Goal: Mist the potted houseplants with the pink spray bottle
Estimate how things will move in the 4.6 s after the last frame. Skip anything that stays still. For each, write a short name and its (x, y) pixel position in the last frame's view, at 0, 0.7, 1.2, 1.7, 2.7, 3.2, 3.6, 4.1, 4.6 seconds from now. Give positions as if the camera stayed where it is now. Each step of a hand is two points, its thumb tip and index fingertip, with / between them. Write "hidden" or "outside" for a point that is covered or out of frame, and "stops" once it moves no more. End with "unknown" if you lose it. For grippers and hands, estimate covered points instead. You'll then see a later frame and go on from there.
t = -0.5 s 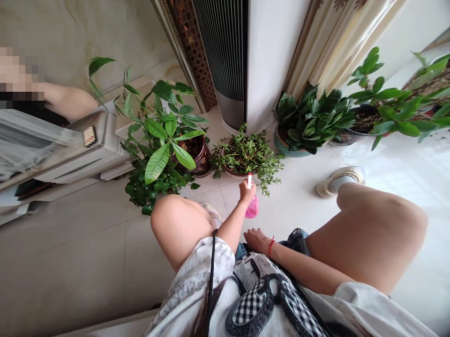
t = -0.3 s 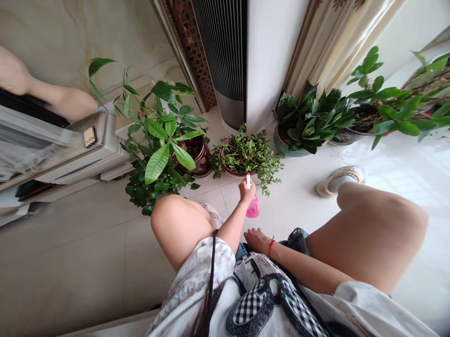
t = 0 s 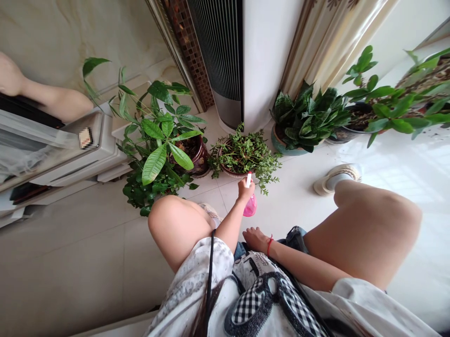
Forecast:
pink spray bottle: (250, 199) (254, 199) (255, 195) (254, 192) (251, 190) (251, 190) (250, 189) (245, 189) (247, 192)
left hand: (251, 184)/(254, 182) (259, 183)/(262, 183) (257, 178)/(261, 175) (253, 175)/(257, 173) (251, 172)/(254, 168) (249, 170)/(251, 168) (248, 169)/(250, 166) (239, 171)/(239, 166) (238, 175)/(239, 171)

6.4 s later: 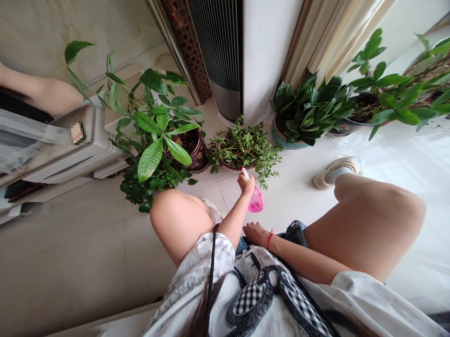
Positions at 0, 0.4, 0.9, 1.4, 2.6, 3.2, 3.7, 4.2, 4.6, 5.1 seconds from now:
pink spray bottle: (256, 195) (256, 196) (258, 194) (258, 191) (243, 184) (249, 189) (253, 195) (254, 193) (254, 189) (251, 184)

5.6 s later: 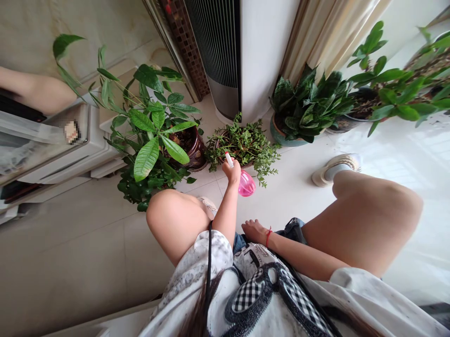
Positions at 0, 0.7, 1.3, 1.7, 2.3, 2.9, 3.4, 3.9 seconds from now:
pink spray bottle: (243, 181) (244, 182) (241, 187) (244, 190) (255, 198) (255, 194) (266, 200) (299, 187)
left hand: (234, 162)/(235, 159) (231, 167)/(230, 163) (228, 173)/(228, 170) (240, 173)/(240, 170) (258, 180)/(261, 179) (256, 174)/(260, 172) (273, 175)/(273, 173) (387, 263)/(357, 209)
right hand: (246, 231)/(246, 230) (247, 232)/(246, 231) (246, 231)/(246, 231) (246, 232)/(246, 231) (245, 235)/(245, 230) (247, 230)/(245, 229) (262, 191)/(269, 169) (303, 169)/(302, 167)

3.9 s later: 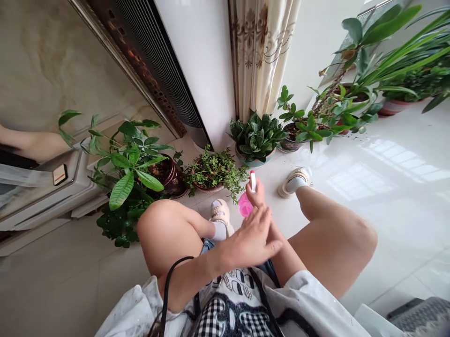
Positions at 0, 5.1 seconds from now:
pink spray bottle: (248, 199) (246, 174)
left hand: (281, 243)/(271, 208) (241, 193)/(250, 189)
right hand: (248, 184)/(248, 183) (246, 168)/(245, 166)

